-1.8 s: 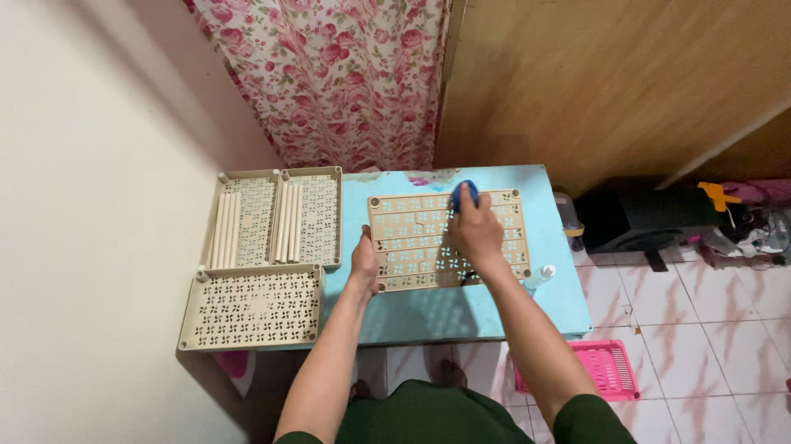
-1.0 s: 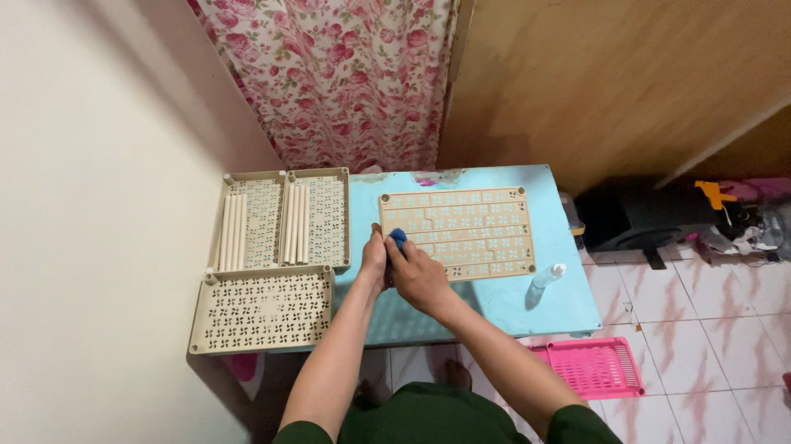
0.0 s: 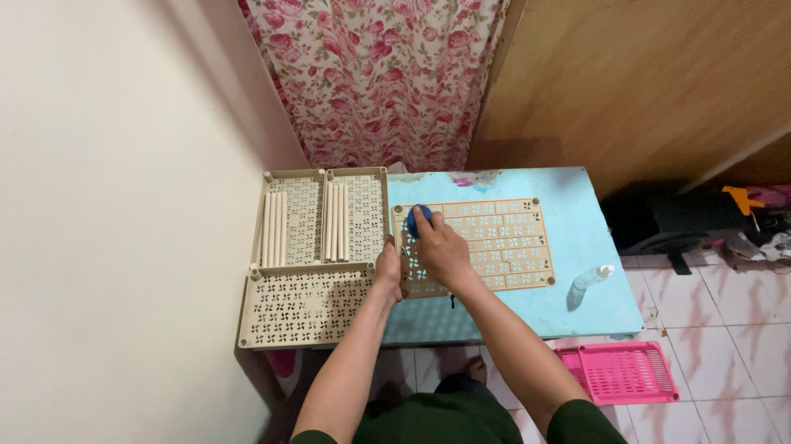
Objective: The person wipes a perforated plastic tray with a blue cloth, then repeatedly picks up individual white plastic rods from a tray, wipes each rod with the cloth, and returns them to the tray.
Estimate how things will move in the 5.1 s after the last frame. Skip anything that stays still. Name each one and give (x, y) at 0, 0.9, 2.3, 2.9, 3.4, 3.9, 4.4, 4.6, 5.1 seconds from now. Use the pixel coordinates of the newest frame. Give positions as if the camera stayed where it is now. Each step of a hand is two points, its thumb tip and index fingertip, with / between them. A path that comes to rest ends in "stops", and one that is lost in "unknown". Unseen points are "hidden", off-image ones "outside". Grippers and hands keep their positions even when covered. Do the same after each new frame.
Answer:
beige perforated plastic tray: (473, 248) (464, 238) (470, 210) (476, 216) (484, 221) (488, 226) (493, 234) stops
blue cloth: (419, 222) (496, 197) (457, 255) (427, 243) (432, 231) (469, 243) (460, 210) (452, 215) (452, 217)
left hand: (389, 239)/(411, 239) (385, 226)/(407, 232) (398, 203)/(418, 203) (401, 213)/(429, 214) (404, 217)/(426, 215) (407, 226)/(433, 222) (412, 227)/(439, 227) stops
right hand: (421, 241)/(420, 209) (490, 210)/(492, 184) (451, 281)/(457, 244) (432, 263)/(422, 231) (436, 255)/(428, 222) (476, 222)/(466, 222) (450, 216)/(466, 199) (435, 223)/(441, 201) (452, 225)/(444, 200)

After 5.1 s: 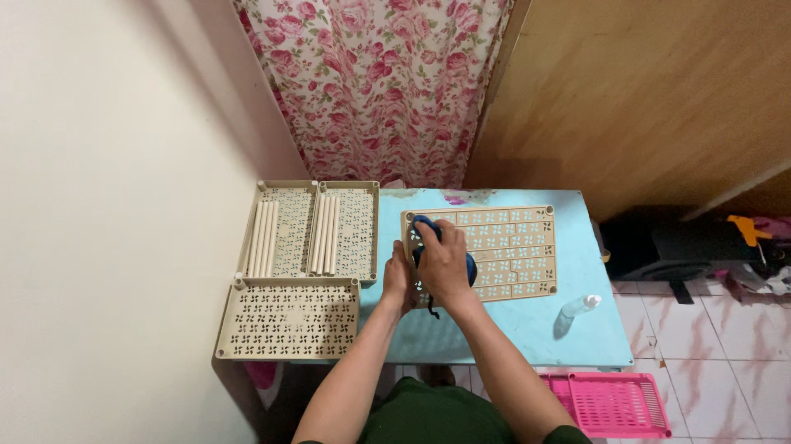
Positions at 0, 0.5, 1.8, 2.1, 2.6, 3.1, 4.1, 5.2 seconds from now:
beige perforated plastic tray: (480, 255) (476, 259) (474, 257) (457, 258) (449, 256) (451, 257) (468, 250) (465, 249)
blue cloth: (430, 239) (445, 234) (447, 241) (483, 236) (497, 236) (511, 237) (430, 262) (441, 274)
left hand: (395, 245)/(421, 249) (396, 245)/(424, 247) (389, 241)/(416, 243) (375, 243)/(396, 244) (368, 239)/(391, 243) (366, 241)/(390, 245) (384, 237)/(406, 237) (383, 242)/(409, 239)
right hand: (431, 247)/(422, 222) (452, 240)/(451, 215) (454, 236)/(454, 219) (485, 234)/(487, 214) (504, 233)/(505, 214) (512, 235)/(516, 219) (430, 260)/(419, 239) (443, 274)/(439, 253)

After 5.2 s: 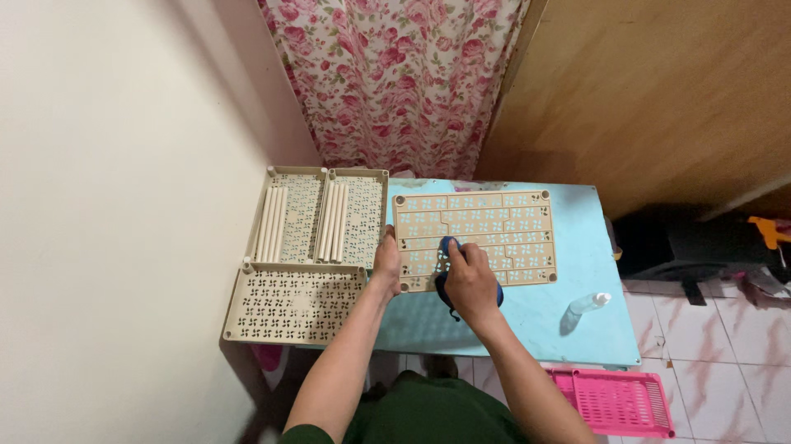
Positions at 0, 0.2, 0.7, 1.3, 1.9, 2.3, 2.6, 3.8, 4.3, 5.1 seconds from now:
beige perforated plastic tray: (475, 239) (487, 243) (467, 239) (474, 243) (462, 237) (454, 239) (460, 238) (468, 236) (457, 237) (451, 228)
blue cloth: (449, 263) (420, 260) (491, 248) (445, 239) (479, 246) (517, 243) (488, 237) (464, 253) (493, 257) (485, 263)
left hand: (392, 228)/(418, 226) (397, 225)/(424, 232) (384, 227)/(408, 224) (390, 228)/(414, 227) (377, 222)/(401, 228) (373, 221)/(399, 227) (378, 219)/(403, 224) (386, 219)/(411, 222) (377, 219)/(403, 223) (371, 215)/(395, 218)
right hand: (451, 264)/(448, 241) (424, 267)/(417, 245) (492, 244)/(497, 225) (452, 239)/(445, 219) (490, 240)/(487, 224) (522, 238)/(524, 223) (499, 230)/(498, 214) (472, 252)/(465, 232) (506, 254)/(506, 236) (498, 263)/(495, 246)

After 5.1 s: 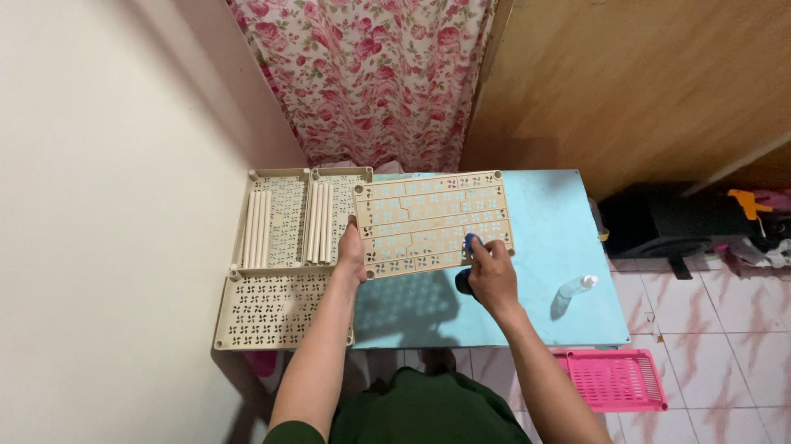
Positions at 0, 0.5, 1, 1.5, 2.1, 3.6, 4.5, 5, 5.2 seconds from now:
beige perforated plastic tray: (434, 223) (439, 220) (440, 216) (443, 218) (449, 217) (442, 213) (427, 224) (411, 219) (428, 226)
blue cloth: (470, 257) (450, 259) (460, 244) (464, 238) (410, 268) (451, 273) (459, 278) (501, 308) (511, 299)
left hand: (353, 216)/(378, 217) (357, 215)/(381, 217) (356, 213)/(382, 211) (360, 213)/(386, 212) (367, 219)/(386, 211) (360, 209)/(385, 209) (348, 221)/(371, 222) (337, 230)/(364, 239) (343, 238)/(361, 249)
right hand: (482, 256)/(479, 239) (454, 257)/(453, 241) (458, 248)/(459, 229) (465, 234)/(468, 218) (415, 263)/(404, 247) (461, 267)/(454, 250) (465, 269)/(462, 254) (499, 281)/(507, 274) (518, 237)/(495, 247)

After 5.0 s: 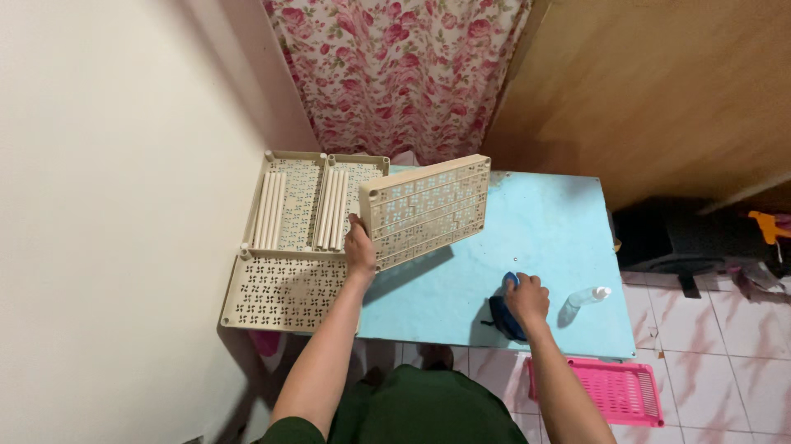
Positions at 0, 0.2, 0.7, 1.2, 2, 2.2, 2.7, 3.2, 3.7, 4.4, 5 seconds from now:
beige perforated plastic tray: (428, 212) (444, 220) (411, 262) (313, 283) (301, 280) (299, 281) (300, 279) (291, 288) stops
white plastic rod: (341, 210) (341, 210) (341, 210) (341, 210) (341, 210) (341, 210) (341, 210) (341, 210) (341, 210) (359, 187) (405, 242)
left hand: (353, 217)/(378, 229) (359, 226)/(375, 238) (329, 244)/(330, 245) (246, 277)/(248, 264) (237, 277)/(228, 262) (244, 281)/(237, 264) (265, 287)/(266, 276) (307, 244)/(307, 239) (328, 218)/(337, 211) (345, 215)/(342, 204) (407, 244)/(413, 250)
right hand: (510, 281)/(518, 275) (534, 239)/(509, 247) (496, 247)/(482, 249) (385, 279)/(388, 265) (368, 283)/(374, 265) (366, 282)/(372, 265) (364, 285)/(372, 269) (376, 245)/(380, 244) (354, 219)/(358, 224) (360, 211)/(368, 217) (410, 263)/(412, 267)

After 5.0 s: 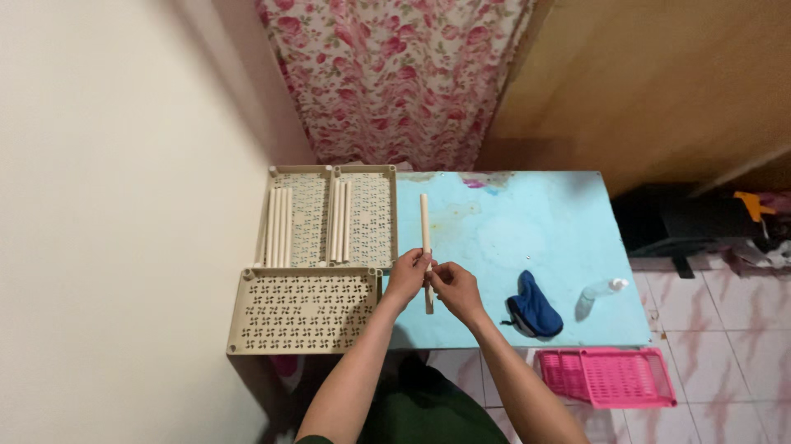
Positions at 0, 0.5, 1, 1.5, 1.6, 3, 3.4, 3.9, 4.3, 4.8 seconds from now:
blue cloth: (534, 308) (534, 301) (535, 275) (543, 249) (519, 281) (542, 280) (562, 263) (519, 304) (523, 267) (513, 275)
white plastic rod: (426, 252) (469, 262) (498, 264) (517, 273) (514, 270) (554, 262) (510, 250) (472, 231) (512, 258) (504, 266)
left hand: (428, 253)/(433, 259) (469, 264)/(474, 262) (504, 271)/(505, 264) (523, 304)/(519, 285) (517, 303)/(512, 293) (511, 288)/(510, 294) (465, 243)/(461, 231) (483, 251)/(488, 247) (506, 283)/(508, 276) (499, 284)/(506, 280)
right hand: (432, 272)/(433, 275) (518, 288)/(541, 284) (548, 280)/(544, 256) (551, 266)/(546, 241) (532, 300)/(523, 274) (545, 281)/(539, 274) (560, 264)/(568, 261) (511, 295)/(513, 284) (527, 281)/(529, 254) (523, 284)/(524, 255)

